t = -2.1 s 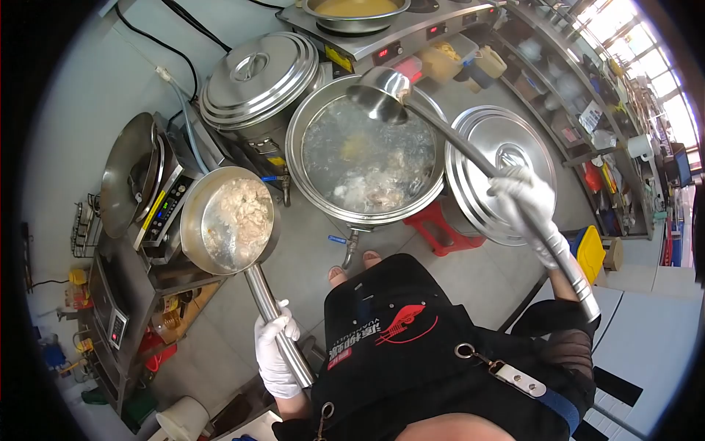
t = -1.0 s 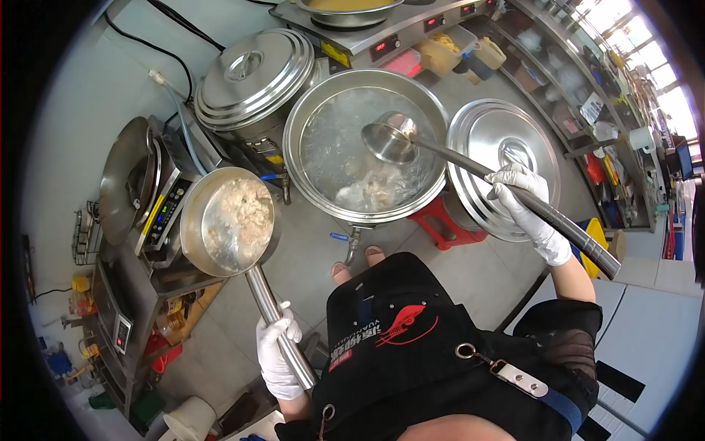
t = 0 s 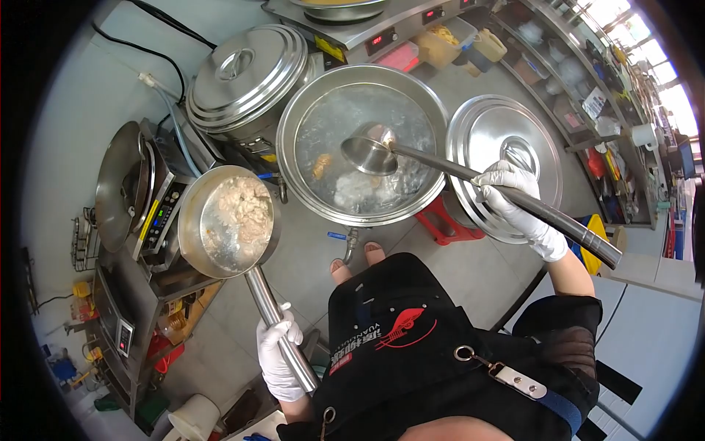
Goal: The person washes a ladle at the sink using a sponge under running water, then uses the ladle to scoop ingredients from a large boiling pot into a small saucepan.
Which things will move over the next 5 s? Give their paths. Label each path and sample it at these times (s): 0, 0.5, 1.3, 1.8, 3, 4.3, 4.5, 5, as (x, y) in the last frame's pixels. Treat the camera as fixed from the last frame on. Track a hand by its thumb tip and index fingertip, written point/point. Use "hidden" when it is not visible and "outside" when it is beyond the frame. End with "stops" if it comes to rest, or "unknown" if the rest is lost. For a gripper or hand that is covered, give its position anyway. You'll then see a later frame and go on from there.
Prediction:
long-handled steel ladle: (452, 169) (442, 172) (435, 188) (426, 195) (457, 173) (433, 120) (392, 135) (330, 231)
small steel saucepan: (231, 226) (228, 232) (228, 235) hidden (232, 225) (232, 213) (239, 208) (234, 221)
right hand: (483, 192)/(478, 186) (473, 193)/(467, 189) (464, 202)/(458, 199) (448, 214)/(444, 204) (488, 193)/(484, 187) (507, 139)/(494, 129) (522, 215)/(510, 187) (427, 317)/(438, 307)

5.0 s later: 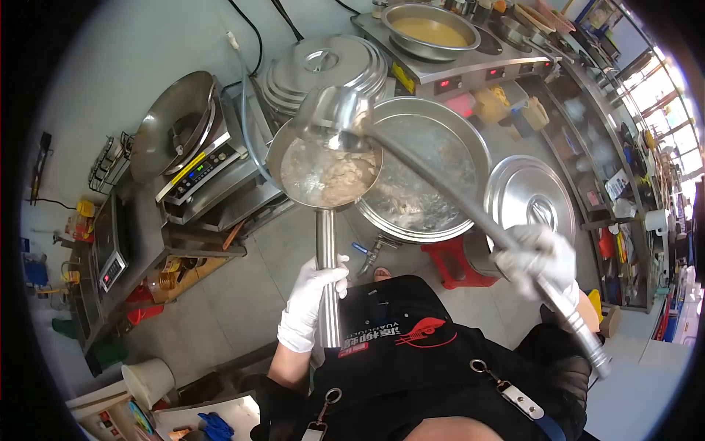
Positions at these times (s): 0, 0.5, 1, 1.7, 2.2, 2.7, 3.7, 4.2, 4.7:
long-handled steel ladle: (446, 190) (518, 182) (494, 199) (487, 203) (509, 190) (512, 194) (496, 198) (531, 161) (466, 196)
small steel saucepan: (325, 176) (324, 165) (324, 166) (319, 171) (319, 171) (322, 170) (317, 173) (335, 171) (352, 169)
left hand: (344, 271)/(346, 261) (340, 270)/(341, 258) (342, 264)/(342, 254) (338, 269)/(339, 258) (337, 271)/(338, 259) (338, 270)/(340, 256) (335, 271)/(337, 259) (349, 270)/(348, 260) (363, 265)/(364, 255)
right hand: (504, 263)/(507, 262) (561, 215)/(558, 208) (515, 225)/(512, 216) (506, 225)/(503, 218) (536, 203)/(532, 200) (531, 212)/(530, 207) (515, 212)/(511, 207) (574, 196)/(570, 188) (509, 269)/(519, 275)

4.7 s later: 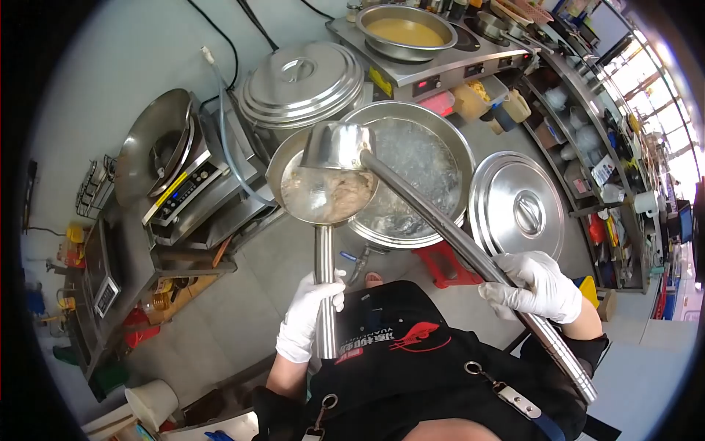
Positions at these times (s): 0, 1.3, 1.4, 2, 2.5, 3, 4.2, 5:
long-handled steel ladle: (435, 217) (467, 203) (470, 204) (470, 221) (489, 206) (494, 151) (517, 169) (505, 152)
small steel saucepan: (323, 190) (298, 180) (298, 181) (302, 183) (303, 189) (302, 194) (307, 177) (298, 187)
left hand: (340, 287)/(342, 275) (321, 274)/(323, 262) (320, 275)/(323, 263) (323, 280)/(325, 268) (324, 288)/(326, 275) (322, 295)/(324, 283) (319, 278)/(321, 266) (321, 282)/(323, 271)
right hand: (483, 293)/(496, 294) (489, 231)/(484, 220) (492, 233)/(487, 222) (496, 256)/(489, 242) (518, 220)/(513, 217) (568, 168)/(557, 159) (578, 200)/(574, 190) (524, 168)/(517, 164)

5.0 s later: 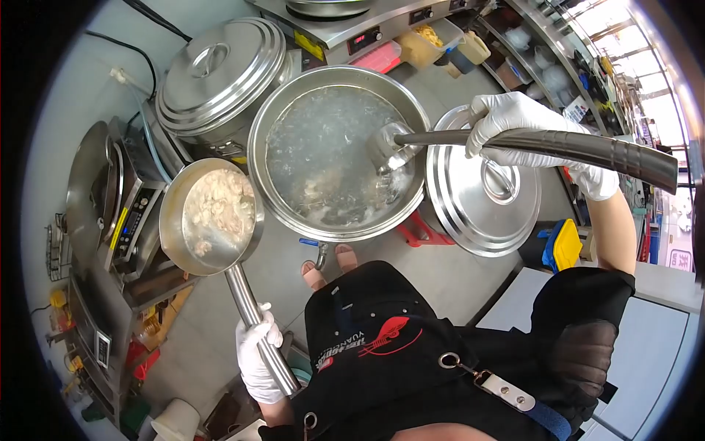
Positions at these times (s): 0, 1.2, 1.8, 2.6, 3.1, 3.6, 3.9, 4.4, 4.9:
long-handled steel ladle: (463, 137) (424, 162) (396, 129) (397, 142) (414, 135) (420, 143) (420, 153) (396, 155) (404, 146)
small steel saucepan: (213, 222) (206, 245) stops
left hand: (264, 324)/(264, 306) (259, 338)/(259, 320) stops
right hand: (492, 160)/(481, 154) (444, 180)/(433, 171) (419, 124)/(408, 120) (392, 156)/(382, 150) (428, 120)/(424, 120) (439, 143)/(432, 137) (435, 153)/(429, 147) (409, 157)/(400, 153) (424, 139)/(416, 134)

